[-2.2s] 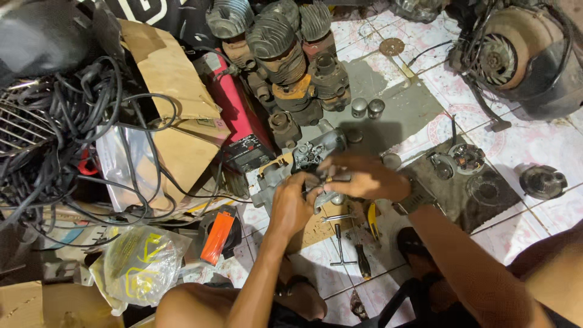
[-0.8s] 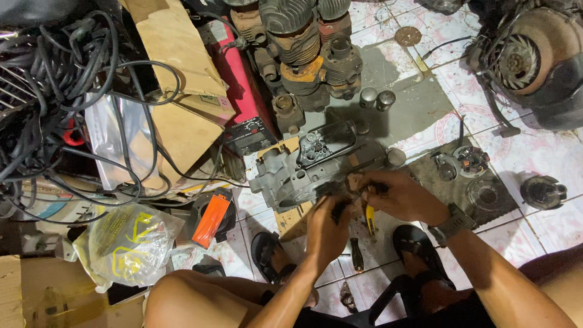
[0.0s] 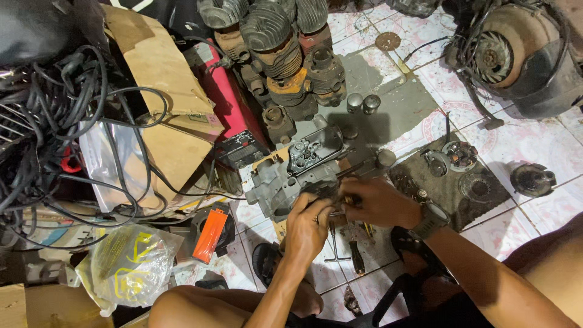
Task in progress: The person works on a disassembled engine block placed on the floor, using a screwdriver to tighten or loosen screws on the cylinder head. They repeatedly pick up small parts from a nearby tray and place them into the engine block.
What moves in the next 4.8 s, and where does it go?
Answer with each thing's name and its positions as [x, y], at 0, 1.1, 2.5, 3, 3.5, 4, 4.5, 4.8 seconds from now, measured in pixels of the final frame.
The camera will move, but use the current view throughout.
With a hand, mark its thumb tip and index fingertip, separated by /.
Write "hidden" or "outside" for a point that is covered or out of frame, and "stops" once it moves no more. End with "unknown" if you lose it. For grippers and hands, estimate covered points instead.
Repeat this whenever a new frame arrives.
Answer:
yellow and black stubby screwdriver: [351, 200] [341, 202] [296, 141] [291, 148] [293, 152] [285, 147] stops
left hand: [329, 206]/[334, 207] [327, 210]/[330, 203] [286, 167]/[287, 158] [285, 166]/[285, 157] [285, 168]/[285, 163] [282, 163]/[283, 165] [285, 168]/[286, 159] [288, 167]/[290, 159]
right hand: [339, 209]/[331, 186] [332, 204]/[324, 196] [293, 152]/[296, 127] [283, 160]/[288, 135] [295, 149]/[288, 147] [283, 141]/[280, 151] [279, 155]/[277, 144] [283, 153]/[277, 141]

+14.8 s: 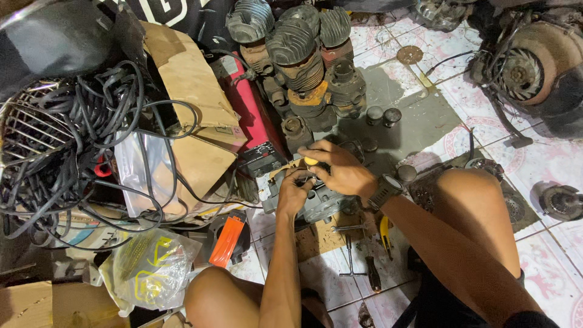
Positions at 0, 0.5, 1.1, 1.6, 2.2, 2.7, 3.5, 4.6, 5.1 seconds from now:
yellow and black stubby screwdriver: [312, 160] [311, 164] [314, 162] [312, 161] [314, 164] [313, 161] [313, 161] [311, 162] [316, 146]
right hand: [314, 170]/[302, 154] [313, 175]/[302, 154] [315, 171]/[304, 152] [315, 170]/[302, 152] [313, 174]/[304, 155] [317, 172]/[302, 148] [314, 174]/[300, 154] [310, 175]/[301, 151] [313, 158]/[311, 132]

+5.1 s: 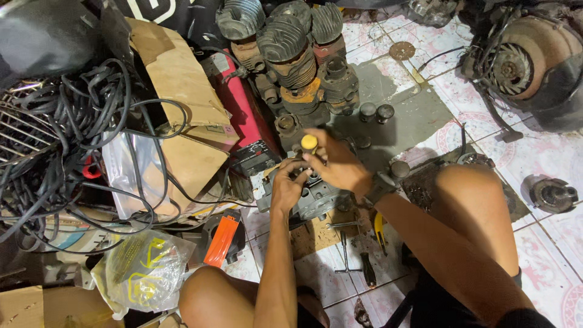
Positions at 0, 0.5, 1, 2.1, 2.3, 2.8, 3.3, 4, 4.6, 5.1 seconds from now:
yellow and black stubby screwdriver: [310, 144] [416, 122] [482, 188] [452, 224] [458, 225] [466, 186] [394, 175] [372, 202] hidden hidden
left hand: [310, 170]/[309, 163] [376, 170]/[379, 159] [457, 198]/[453, 197] [428, 205]/[425, 205] [424, 205]/[423, 205] [421, 206]/[419, 207] [395, 205]/[396, 207] [359, 220]/[356, 213] [323, 227]/[326, 233] [327, 231]/[330, 234]
right hand: [307, 157]/[304, 130] [408, 132]/[412, 118] [467, 197]/[474, 189] [447, 222]/[452, 233] [448, 221]/[456, 231] [451, 186]/[456, 200] [387, 189]/[378, 180] [366, 215]/[366, 221] [366, 222]/[366, 222] [358, 235]/[363, 233]

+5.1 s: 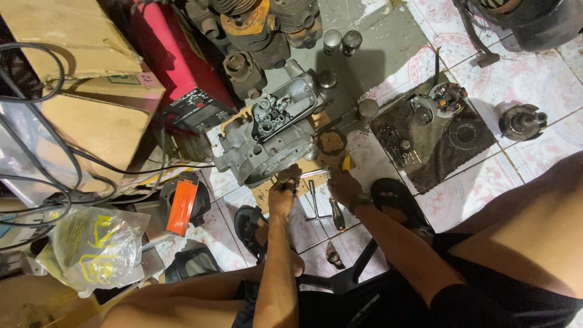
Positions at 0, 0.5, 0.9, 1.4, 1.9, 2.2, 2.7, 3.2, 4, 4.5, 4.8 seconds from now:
yellow-handled pliers: [347, 165] [357, 165] [352, 163] [354, 162] [356, 161] [356, 163] [356, 159] [358, 157] [359, 162] stops
left hand: [293, 182]/[297, 185] [296, 178]/[299, 181] [297, 178]/[299, 182] [303, 177]/[306, 181] [296, 181]/[298, 186] [290, 187]/[288, 187] [279, 195]/[279, 191] [288, 173]/[290, 181] [266, 156]/[254, 139] stops
right hand: [327, 180]/[333, 177] [347, 172]/[358, 166] [350, 170]/[358, 163] [353, 172]/[357, 164] [361, 164]/[359, 162] [361, 162]/[357, 156] [357, 168]/[352, 161] [357, 168]/[351, 160] [390, 147]/[382, 143] [331, 189]/[329, 162] [329, 201]/[324, 179]

